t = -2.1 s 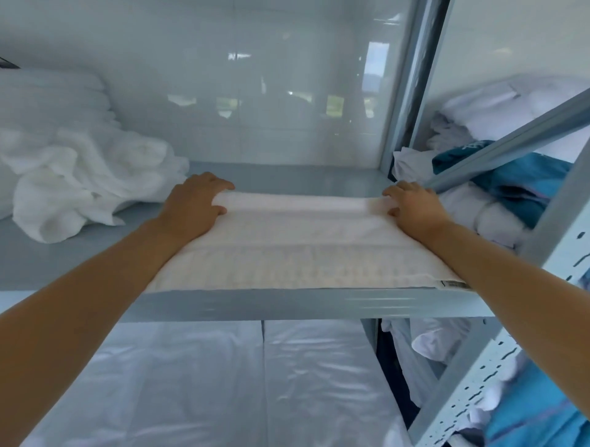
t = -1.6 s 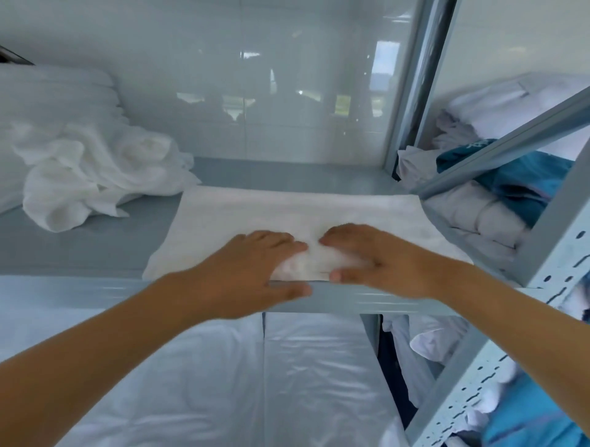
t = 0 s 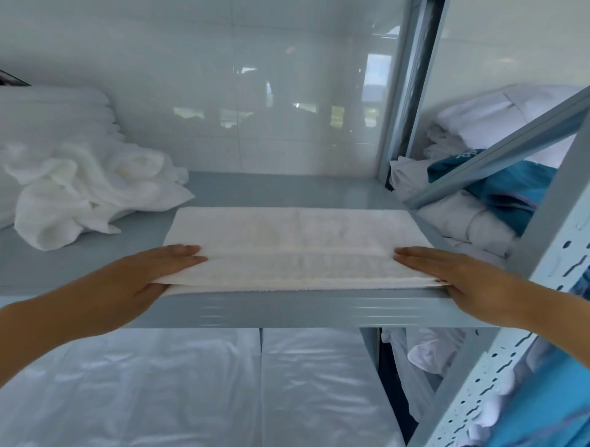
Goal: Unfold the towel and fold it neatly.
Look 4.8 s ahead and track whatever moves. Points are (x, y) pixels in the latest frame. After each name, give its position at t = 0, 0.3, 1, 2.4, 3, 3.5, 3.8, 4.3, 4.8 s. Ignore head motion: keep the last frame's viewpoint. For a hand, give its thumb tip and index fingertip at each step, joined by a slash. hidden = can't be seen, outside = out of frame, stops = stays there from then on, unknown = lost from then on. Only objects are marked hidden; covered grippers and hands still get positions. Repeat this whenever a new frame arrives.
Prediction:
white towel: (300, 249) (302, 248) (288, 264) (295, 304) (289, 301) (308, 323) (380, 433) outside (346, 310)
right hand: (436, 286)/(397, 256) (342, 262)/(335, 225) (349, 237)/(342, 218) (317, 320)/(299, 256) (313, 317)/(306, 254) (355, 325)/(332, 294) (450, 433)/(414, 401) (514, 412)/(473, 385) (375, 245)/(364, 227)

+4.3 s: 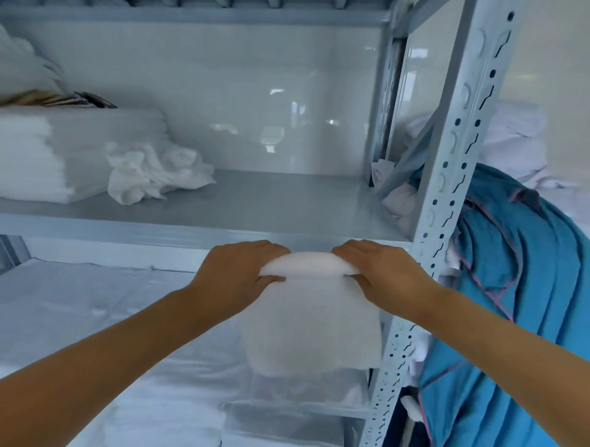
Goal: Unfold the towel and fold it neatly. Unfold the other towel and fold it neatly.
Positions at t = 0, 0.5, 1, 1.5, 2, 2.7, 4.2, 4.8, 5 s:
white towel: (312, 309) (288, 235) (283, 217) (280, 201) (279, 188) (278, 188) (310, 181) (336, 179) (328, 174)
left hand: (283, 274)/(289, 256) (251, 202)/(261, 188) (249, 193)/(265, 185) (256, 200)/(268, 194) (257, 206)/(271, 196) (254, 205)/(267, 196) (269, 194)/(272, 188) (268, 199)/(269, 194) (258, 190)/(260, 183)
right hand: (354, 271)/(333, 255) (316, 203)/(311, 192) (309, 198)/(305, 188) (288, 182)/(289, 186) (300, 215)/(297, 194) (311, 211)/(299, 196) (286, 191)/(294, 184) (313, 185)/(320, 180) (302, 177)/(307, 170)

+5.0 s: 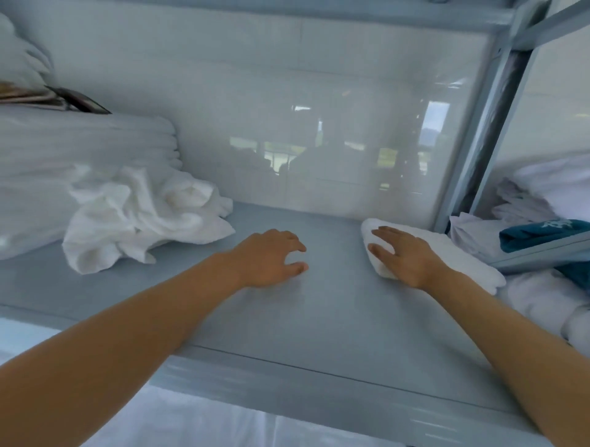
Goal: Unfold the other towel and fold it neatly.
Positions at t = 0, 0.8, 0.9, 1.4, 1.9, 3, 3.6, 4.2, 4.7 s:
white towel: (431, 253) (402, 253) stops
white towel: (146, 212) (147, 217) (144, 219) (163, 203) (237, 174) (252, 269) (281, 252) (276, 270) (296, 282)
left hand: (306, 262)/(305, 246) (93, 226)/(110, 203) (89, 227)/(106, 203) (106, 184)/(111, 143) (179, 187)/(167, 122) (199, 254)/(210, 245) (197, 209)/(200, 205) (191, 245)/(210, 217) (251, 236)/(247, 248)
right hand: (373, 244)/(375, 229) (128, 217)/(157, 170) (130, 220)/(154, 171) (174, 169)/(173, 146) (253, 136)/(260, 121) (239, 235)/(247, 231) (373, 254)/(376, 256) (263, 220)/(269, 202) (303, 245)/(328, 260)

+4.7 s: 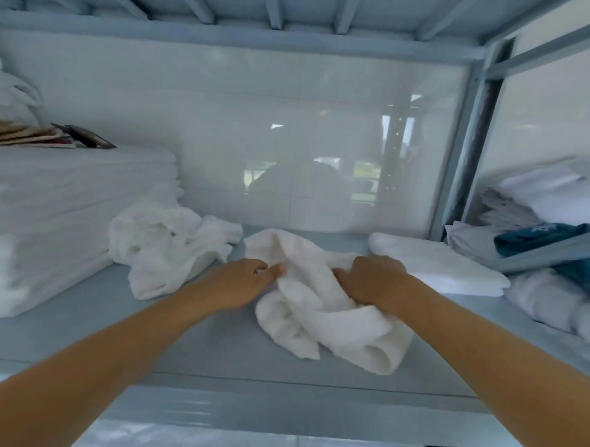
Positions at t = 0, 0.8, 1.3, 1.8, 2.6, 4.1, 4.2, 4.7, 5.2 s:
white towel: (323, 302) (332, 326) (309, 263) (340, 342) (343, 343) (301, 414) (306, 413) (316, 401) (316, 398)
left hand: (288, 263)/(276, 274) (280, 259)/(283, 255) (265, 236)/(265, 206) (287, 288)/(260, 297) (245, 248)/(251, 252) (250, 335)/(243, 328) (248, 322)/(241, 321) (273, 335)/(264, 306) (264, 318)/(261, 290)
right hand: (332, 267)/(353, 279) (334, 266)/(333, 257) (333, 252)/(354, 225) (351, 295)/(386, 317) (403, 232)/(392, 233) (406, 335)/(384, 322) (410, 327)/(388, 317) (385, 331)/(376, 309) (381, 330)/(375, 301)

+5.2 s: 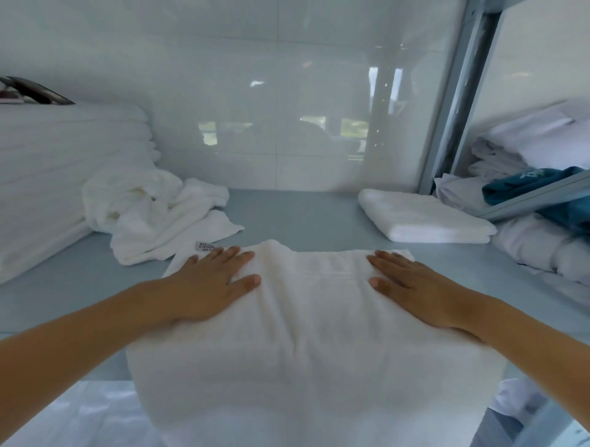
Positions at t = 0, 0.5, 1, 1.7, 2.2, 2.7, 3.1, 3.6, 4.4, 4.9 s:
white towel: (313, 346) (298, 334) (259, 324) (308, 326) (309, 309) (301, 310) (301, 315) (307, 324) (301, 339) (306, 337)
left hand: (258, 276)/(253, 250) (235, 247)/(229, 229) (189, 237)/(182, 219) (277, 242)/(270, 228) (277, 218)/(271, 210) (256, 219)/(258, 204) (229, 285)/(239, 257) (233, 263)/(238, 241) (239, 307)/(248, 273) (253, 260)/(253, 241)
right hand: (375, 280)/(368, 254) (349, 259)/(349, 241) (297, 242)/(300, 227) (347, 252)/(346, 235) (336, 224)/(338, 215) (354, 228)/(350, 221) (358, 284)/(347, 255) (352, 262)/(344, 240) (371, 299)/(352, 268) (356, 259)/(346, 240)

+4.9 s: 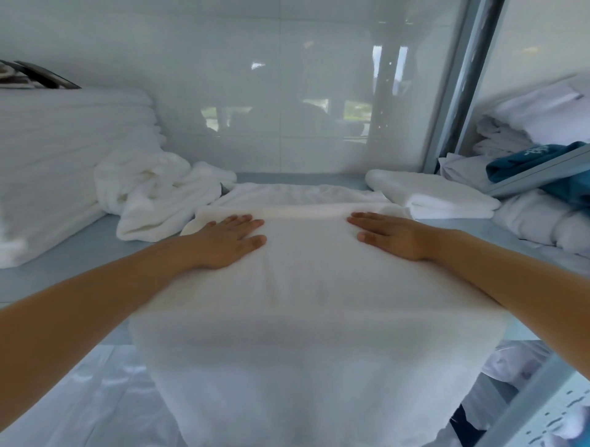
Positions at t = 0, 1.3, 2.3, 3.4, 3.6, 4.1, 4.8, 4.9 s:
white towel: (313, 309) (329, 313) (309, 441) hidden outside outside (316, 341) (319, 351)
left hand: (262, 237)/(260, 220) (260, 314)/(263, 266) outside/(139, 442) outside outside (105, 340)/(157, 316) (198, 238)/(210, 223) (198, 246)/(211, 231)
right hand: (360, 234)/(350, 218) (412, 312)/(384, 258) (557, 433)/(495, 412) outside outside outside (436, 234)/(423, 230) (430, 241)/(418, 233)

